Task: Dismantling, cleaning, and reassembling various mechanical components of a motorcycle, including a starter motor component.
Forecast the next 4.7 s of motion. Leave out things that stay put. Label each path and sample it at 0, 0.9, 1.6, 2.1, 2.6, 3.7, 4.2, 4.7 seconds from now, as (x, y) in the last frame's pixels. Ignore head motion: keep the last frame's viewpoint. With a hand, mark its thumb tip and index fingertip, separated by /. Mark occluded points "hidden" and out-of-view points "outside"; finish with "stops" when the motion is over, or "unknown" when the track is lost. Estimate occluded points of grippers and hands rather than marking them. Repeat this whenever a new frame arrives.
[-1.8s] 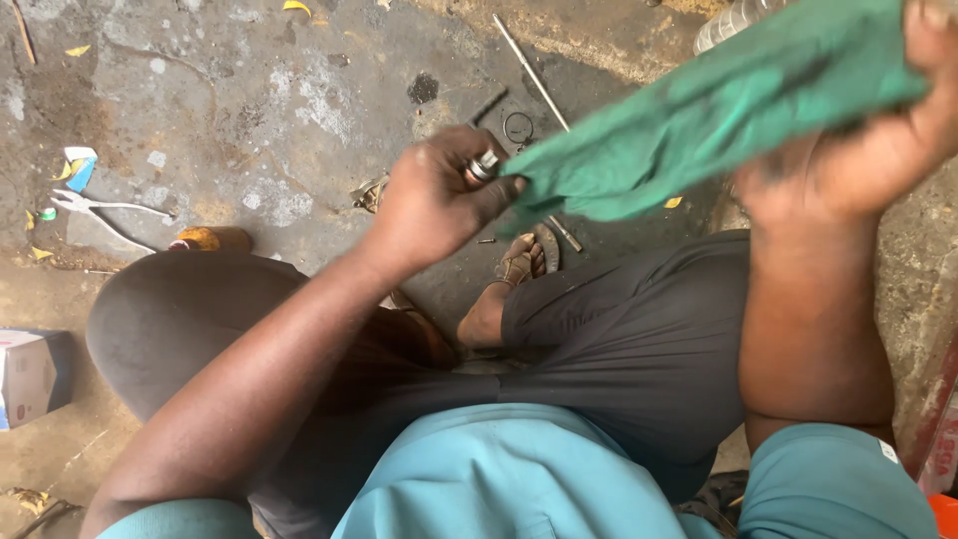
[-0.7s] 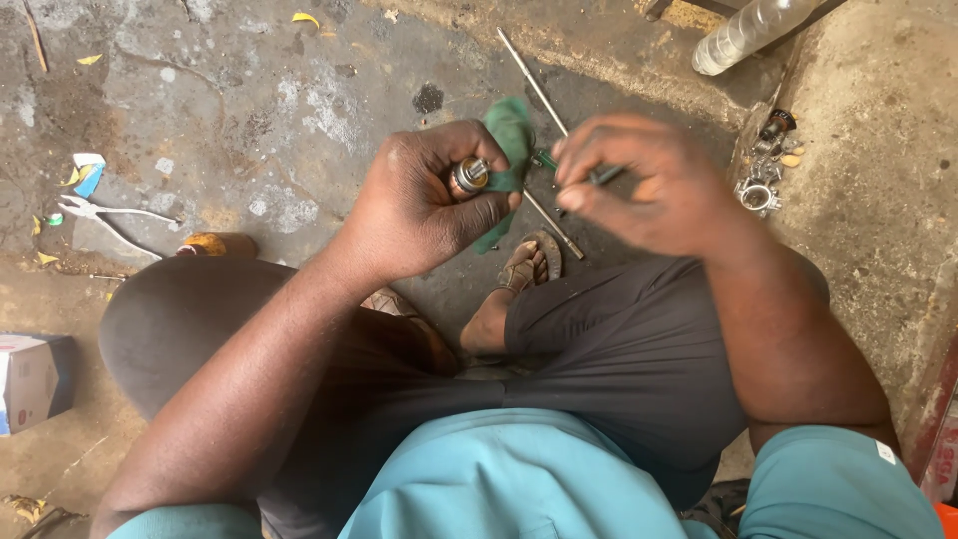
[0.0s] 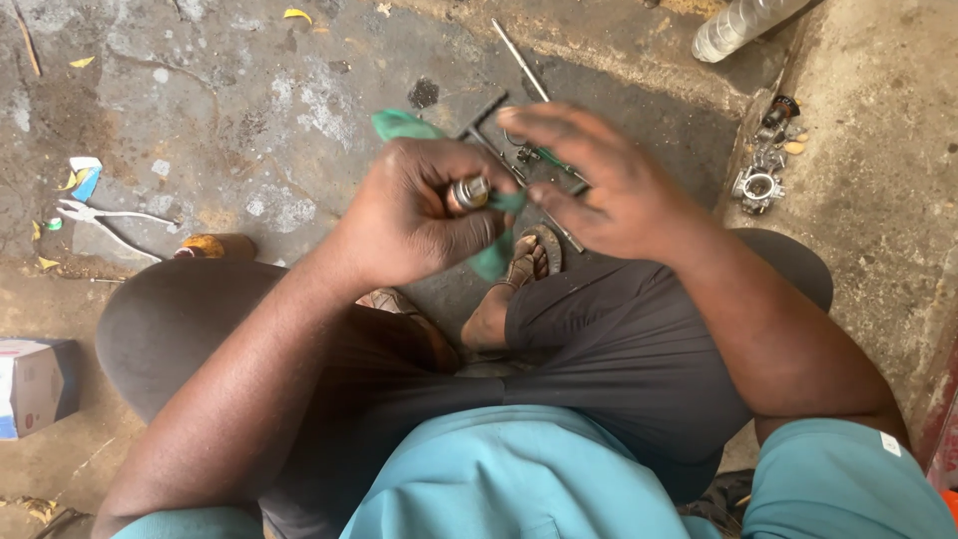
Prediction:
starter motor armature: (467, 195) (426, 149) (481, 172) (482, 179) (468, 168) (504, 198) stops
green cloth rag: (491, 225) (534, 204) (584, 207) (574, 221) (567, 176) (583, 180) (590, 164) (594, 162)
left hand: (497, 207)/(501, 201) (480, 168)/(478, 154) (486, 163)/(511, 152) (520, 186)/(510, 183) (507, 166)/(499, 178) (521, 189)/(543, 151) stops
right hand: (529, 191)/(508, 135) (594, 185)/(574, 178) (552, 154)/(554, 146) (530, 195)/(536, 159) (523, 186)/(526, 160) (531, 189)/(535, 175) stops

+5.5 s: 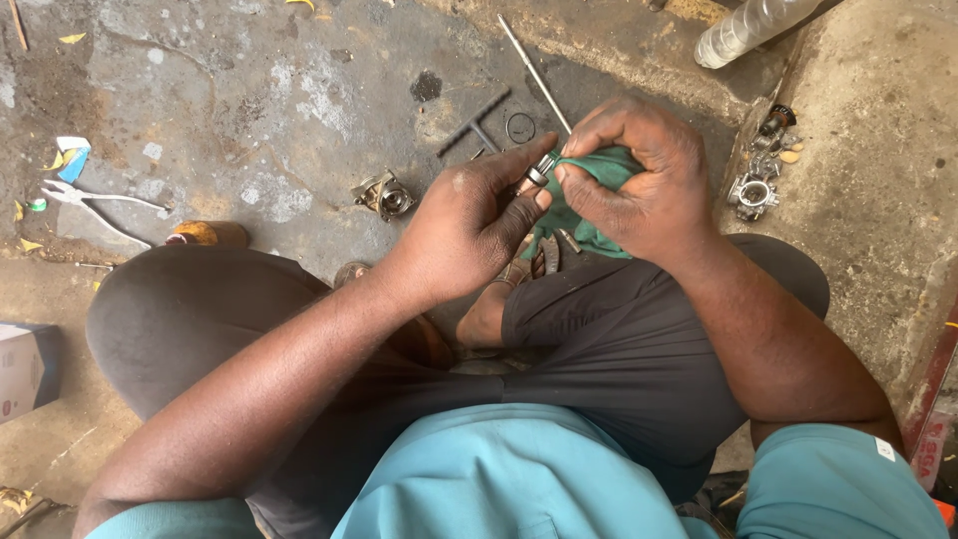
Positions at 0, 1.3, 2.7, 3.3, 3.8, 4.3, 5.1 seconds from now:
starter motor armature: (528, 186) (525, 183) (511, 230) (496, 208) (420, 128) (434, 151) (461, 173)
green cloth rag: (588, 202) (570, 228) (605, 214) (511, 134) (458, 57) (427, 62) (472, 112)
left hand: (547, 199)/(549, 135) (544, 202)/(545, 124) (525, 170)/(549, 169) (509, 147)/(533, 153) (396, 65)/(432, 77) (428, 94)/(455, 94) (469, 118)/(484, 132)
right hand: (560, 170)/(578, 156) (556, 168)/(594, 148) (572, 182)/(580, 168) (502, 113)/(504, 104) (445, 231)/(441, 221) (425, 244)/(420, 233) (562, 44)/(562, 42)

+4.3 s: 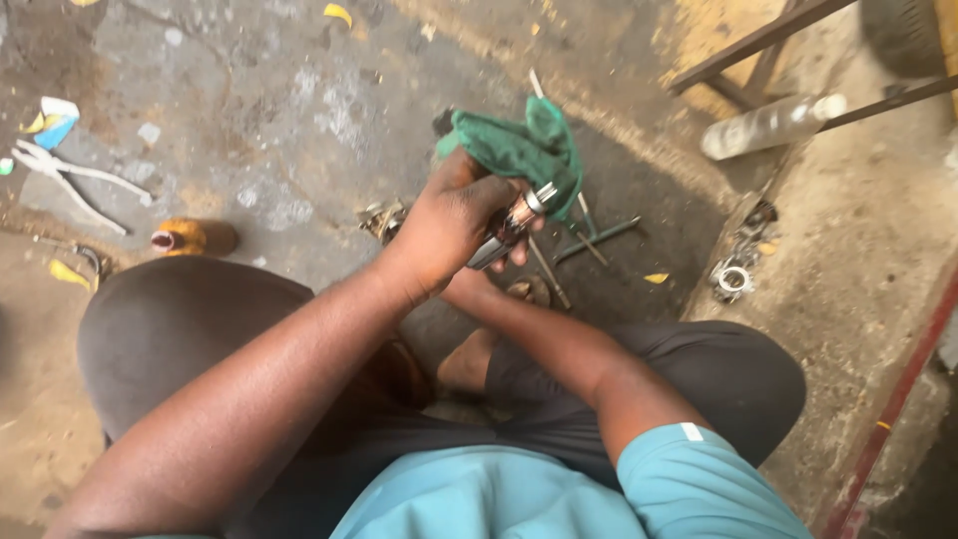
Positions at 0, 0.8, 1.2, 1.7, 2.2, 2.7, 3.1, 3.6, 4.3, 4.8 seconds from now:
starter motor armature: (507, 229) (524, 250) (538, 265) (532, 258) (533, 260) (529, 257) (530, 256) (531, 257) (529, 255) (559, 263)
green cloth rag: (519, 150) (547, 199) (557, 225) (558, 203) (552, 194) (545, 188) (544, 187) (544, 186) (542, 190) (561, 200)
screwdriver with hex socket handle: hidden (677, 146) (666, 152) (755, 183) (730, 196) (704, 218) (702, 204) (707, 184) (697, 182) (803, 161)
left hand: (516, 179)/(537, 181) (546, 205)/(552, 217) (565, 226)/(558, 238) (560, 202)/(562, 220) (562, 199)/(564, 219) (555, 194)/(564, 214) (554, 192)/(562, 212) (553, 193)/(559, 217) (550, 195)/(556, 217) (568, 222)/(577, 198)
right hand: (424, 281)/(420, 268) (642, 159)/(639, 156) (607, 191)/(606, 184) (670, 210)/(665, 195) (644, 223)/(642, 206) (620, 237)/(624, 218) (623, 227)/(623, 209) (631, 210)/(630, 195) (623, 208)/(621, 199) (712, 168)/(712, 162)

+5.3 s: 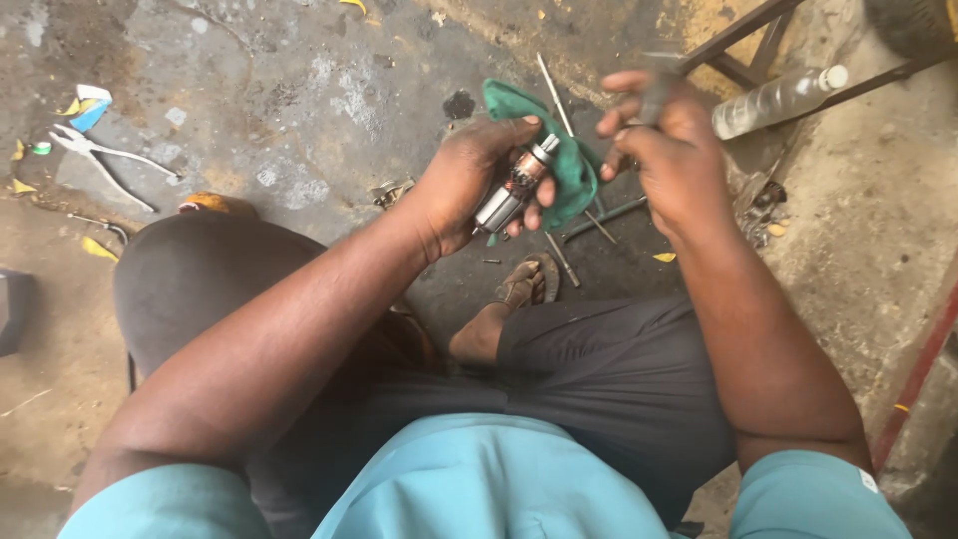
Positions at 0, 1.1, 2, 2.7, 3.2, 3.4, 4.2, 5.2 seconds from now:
starter motor armature: (513, 189) (483, 138) (573, 150) (541, 185) (549, 191) (551, 186) (544, 198) (514, 154)
green cloth rag: (554, 150) (527, 112) (645, 104) (574, 195) (598, 188) (597, 224) (571, 283) (544, 252)
screwdriver with hex socket handle: (648, 112) (539, 188) (754, 62) (592, 155) (633, 172) (629, 184) (584, 153) (593, 139)
left hand: (526, 118)/(547, 154) (498, 129)/(507, 98) (561, 168)/(558, 174) (549, 214)/(547, 154) (549, 220)/(558, 162) (554, 221)/(560, 167) (541, 207)/(543, 176) (538, 169)/(523, 163)
right hand: (624, 138)/(615, 91) (517, 169)/(550, 103) (712, 37)/(689, 62) (566, 154)/(584, 157) (607, 177)/(605, 141) (591, 177)/(594, 162) (570, 178)/(574, 155) (559, 160)/(560, 158)

